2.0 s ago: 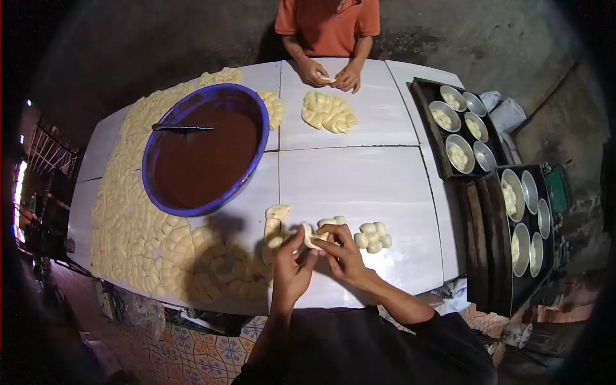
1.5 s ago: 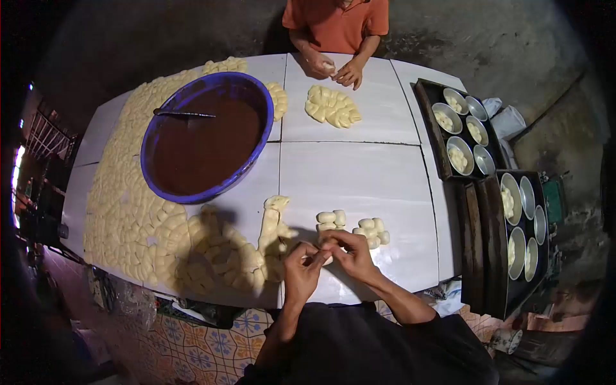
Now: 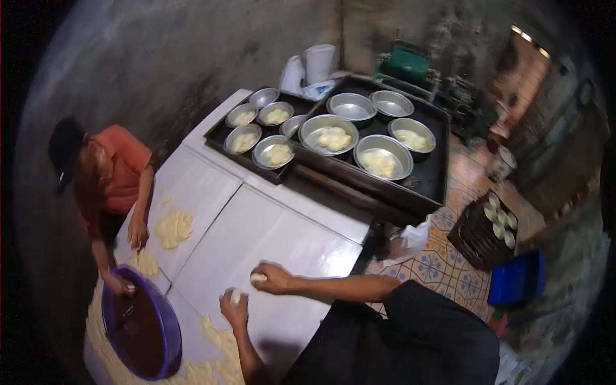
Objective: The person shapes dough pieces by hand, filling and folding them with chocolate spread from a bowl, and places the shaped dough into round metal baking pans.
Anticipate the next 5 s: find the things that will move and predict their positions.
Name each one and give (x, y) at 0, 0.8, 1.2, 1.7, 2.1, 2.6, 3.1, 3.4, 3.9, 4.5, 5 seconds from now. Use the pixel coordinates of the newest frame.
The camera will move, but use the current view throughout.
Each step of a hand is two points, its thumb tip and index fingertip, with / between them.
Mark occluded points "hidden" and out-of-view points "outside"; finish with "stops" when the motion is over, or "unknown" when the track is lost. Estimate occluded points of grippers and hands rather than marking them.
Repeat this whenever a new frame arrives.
bunch of shaped dough balls: (236, 296) (367, 73) (364, 106) (361, 99) (358, 91) (332, 118) hidden hidden hidden hidden hidden
bunch of shaped dough balls: (258, 278) (390, 99) (391, 109) (394, 107) (394, 107) (394, 107) hidden hidden hidden hidden hidden
dough piece: hidden hidden hidden hidden hidden hidden (201, 333) (200, 312) (231, 286) stops
dough piece: hidden hidden hidden hidden hidden hidden hidden (216, 324) (201, 333) (256, 280) (256, 280)
left hand: (243, 293)/(237, 289) (376, 74)/(372, 67) (360, 106)/(356, 88) (342, 130)/(341, 123) (318, 222)/(317, 218) (298, 302)/(294, 296) (228, 354)/(214, 348) (212, 337)/(204, 331) (191, 337)/(163, 333) (255, 346)/(244, 340) (222, 348)/(220, 348)
right hand: (258, 284)/(254, 276) (394, 84)/(390, 91) (402, 101)/(396, 91) (349, 113)/(344, 111) (353, 90)/(346, 83) (372, 246)/(349, 254) (203, 326)/(197, 322) (195, 313)/(192, 309) (198, 335)/(184, 323) (224, 320)/(213, 318) (217, 312)/(212, 313)

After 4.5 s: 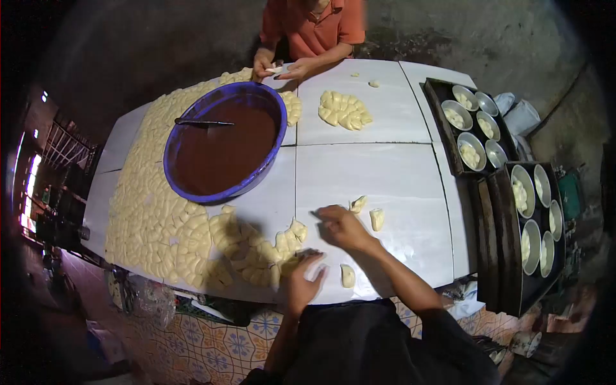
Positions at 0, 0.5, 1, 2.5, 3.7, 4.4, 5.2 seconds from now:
dough piece: (376, 219) (376, 219) (376, 219) (376, 219) (376, 219) (340, 244) (237, 140)
dough piece: hidden (343, 221) (398, 217) (403, 216) stops
dough piece: hidden (278, 236) (325, 208) stops
dough piece: hidden hidden (270, 254) (255, 164) (347, 266) hidden hidden
left hand: (326, 267)/(323, 254) (284, 234)/(280, 232) (266, 246)/(271, 236) (246, 139)/(254, 162) (349, 273)/(339, 252) (339, 250)/(337, 238) (243, 124)/(254, 137)
right hand: (328, 223)/(319, 211) (349, 216)/(336, 210) (399, 222)/(406, 207) (335, 223)/(333, 200) (346, 272)/(334, 255) (342, 250)/(339, 232) (335, 227)/(333, 194)

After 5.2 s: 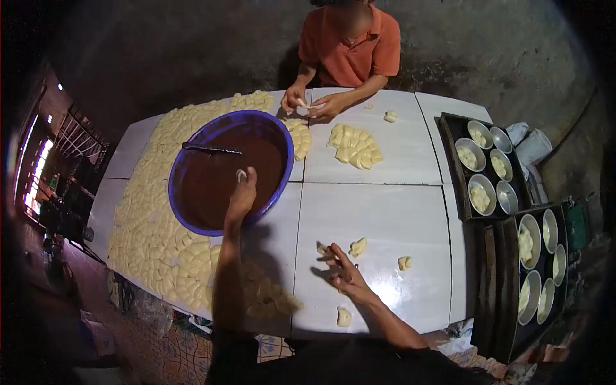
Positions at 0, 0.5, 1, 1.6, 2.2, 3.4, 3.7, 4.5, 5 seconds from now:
dough piece: (358, 247) (358, 247) (358, 247) (358, 247) (335, 288) (325, 256) (324, 278) (342, 291) (345, 287)
dough piece: (242, 176) (319, 264) (341, 304) (342, 277) hidden hidden hidden hidden hidden
left hand: (247, 165)/(258, 176) (296, 252)/(310, 246) (336, 306)/(339, 303) (328, 291)/(323, 276) (324, 290)/(325, 278) (283, 225)/(318, 235) (326, 286)/(320, 269) (340, 292)/(324, 266) (322, 279)/(315, 265)
right hand: (332, 279)/(334, 243) (330, 263)/(324, 257) (345, 306)/(339, 297) (344, 282)/(335, 268) (331, 294)/(326, 279) (339, 256)/(325, 248) (334, 291)/(330, 281) (343, 290)/(335, 272) (325, 259)/(317, 252)

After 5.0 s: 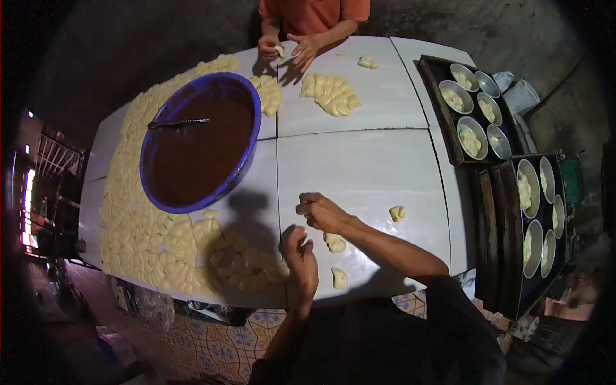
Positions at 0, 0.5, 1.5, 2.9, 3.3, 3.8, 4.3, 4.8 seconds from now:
dough piece: (398, 213) (398, 213) (398, 213) (398, 213) (398, 213) (382, 221) (330, 265) (218, 140)
dough piece: (304, 205) (330, 258) (275, 179) (347, 266) (350, 240) (349, 242) hidden hidden
left hand: (310, 240)/(300, 225) (322, 251)/(319, 247) (212, 175)/(252, 165) (345, 266)/(338, 256) (324, 255)/(323, 247) (323, 252)/(325, 244) (314, 265)/(317, 255) (218, 124)/(230, 142)
right hand: (310, 217)/(301, 211) (339, 233)/(324, 222) (331, 238)/(330, 182) (349, 260)/(348, 243) (354, 246)/(352, 233) (380, 223)/(379, 216) (318, 275)/(306, 257) (339, 233)/(322, 201)

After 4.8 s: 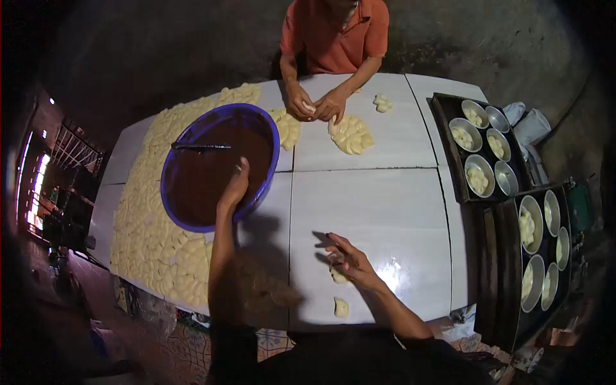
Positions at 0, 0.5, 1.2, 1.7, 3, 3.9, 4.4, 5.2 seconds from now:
dough piece: (341, 308) (341, 308) (341, 308) (341, 308) (264, 205) (312, 272) (326, 292) hidden
dough piece: (238, 169) (318, 251) (336, 293) (351, 250) hidden (344, 258) (344, 258) hidden
left hand: (239, 156)/(249, 173) (287, 235)/(311, 233) (333, 287)/(331, 279) (325, 293)/(321, 278) (216, 200)/(254, 196) (308, 281)/(310, 270) (323, 296)/(318, 287) (322, 267)/(317, 257)
right hand: (341, 266)/(329, 236) (327, 251)/(320, 251) (339, 291)/(335, 282) (349, 262)/(348, 245) (317, 285)/(324, 232) (322, 287)/(315, 277) (327, 293)/(322, 278) (346, 291)/(329, 267)

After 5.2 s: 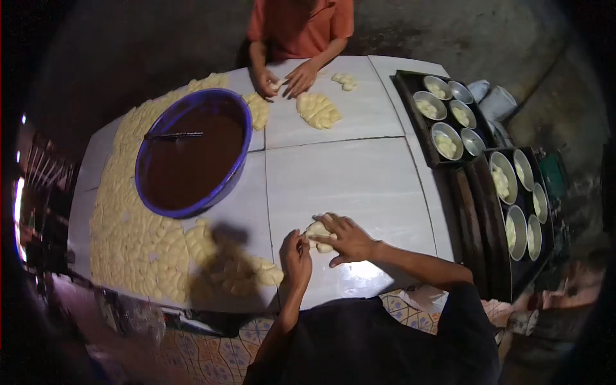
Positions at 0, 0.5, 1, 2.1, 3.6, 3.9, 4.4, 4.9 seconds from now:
bunch of filled dough balls: (321, 236) (339, 243) (495, 152) (473, 145) (473, 145) hidden hidden hidden
dough piece: hidden hidden hidden hidden (352, 267) (326, 233) stops
dough piece: hidden hidden hidden hidden (240, 282) (241, 284) (334, 286) (357, 242)
left hand: (305, 237)/(299, 228) (318, 230)/(320, 221) (404, 206)/(408, 208) (439, 146)/(430, 131) (240, 281)/(240, 272) (237, 284)/(243, 275) (183, 292)/(190, 284) (216, 283)/(218, 272)
right hand: (333, 259)/(313, 234) (337, 229)/(330, 226) (495, 150)/(485, 135) (489, 122)/(484, 111) (354, 270)/(361, 259) (289, 275)/(282, 252) (343, 269)/(341, 272) (356, 245)/(359, 231)

